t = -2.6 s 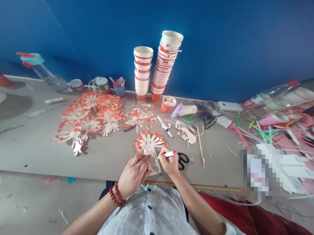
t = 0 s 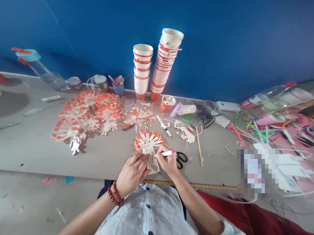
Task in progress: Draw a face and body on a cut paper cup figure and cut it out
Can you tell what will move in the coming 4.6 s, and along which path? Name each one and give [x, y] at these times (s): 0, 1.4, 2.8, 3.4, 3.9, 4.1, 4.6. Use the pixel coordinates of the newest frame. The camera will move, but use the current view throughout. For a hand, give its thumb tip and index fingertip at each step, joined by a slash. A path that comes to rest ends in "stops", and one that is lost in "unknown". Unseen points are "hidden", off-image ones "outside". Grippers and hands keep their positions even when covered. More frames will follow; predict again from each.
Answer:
left hand: [149, 169]/[146, 170] [149, 169]/[146, 170] [143, 175]/[142, 179] [148, 175]/[146, 178] stops

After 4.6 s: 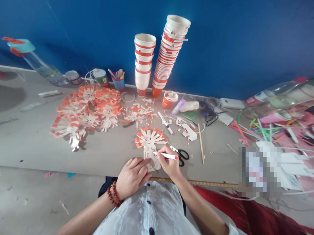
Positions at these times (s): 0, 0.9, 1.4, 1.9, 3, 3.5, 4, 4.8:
white marker with red end: [167, 155] [167, 156] [168, 157] [169, 157] [170, 164] [163, 166] [161, 165] [164, 167]
left hand: [150, 173]/[146, 175] [150, 172]/[147, 174] [150, 173]/[147, 174] [150, 173]/[146, 174] [144, 177]/[141, 181] stops
right hand: [159, 152]/[160, 157] [160, 154]/[161, 159] [161, 155]/[162, 160] [162, 156]/[165, 162] [160, 161]/[161, 164] [154, 162]/[156, 167] [154, 162]/[156, 167] [156, 162]/[159, 169]

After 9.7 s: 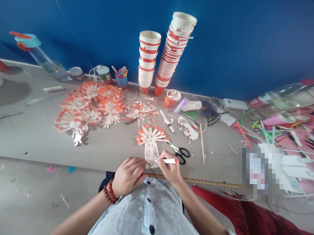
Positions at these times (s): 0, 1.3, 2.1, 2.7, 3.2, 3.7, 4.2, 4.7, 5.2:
left hand: [146, 174]/[144, 174] [146, 174]/[144, 175] [146, 173]/[144, 174] [146, 174]/[144, 174] [146, 174]/[144, 174] [151, 182]/[147, 182] stops

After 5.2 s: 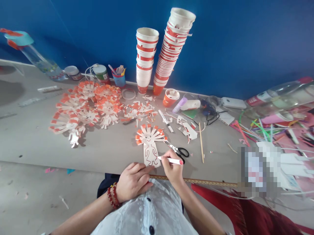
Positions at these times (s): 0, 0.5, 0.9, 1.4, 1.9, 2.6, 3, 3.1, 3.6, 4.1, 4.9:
white marker with red end: [171, 161] [172, 162] [171, 162] [171, 162] [172, 162] [172, 163] [171, 162] [169, 164] [166, 165] [167, 165] [169, 165]
right hand: [164, 156]/[165, 162] [164, 158]/[166, 164] [163, 158]/[165, 165] [163, 158]/[165, 165] [163, 159]/[166, 166] [164, 159]/[167, 166] [163, 158]/[163, 161] [161, 160]/[162, 164] [157, 160]/[160, 166] [158, 160]/[161, 166] [161, 158]/[164, 166]

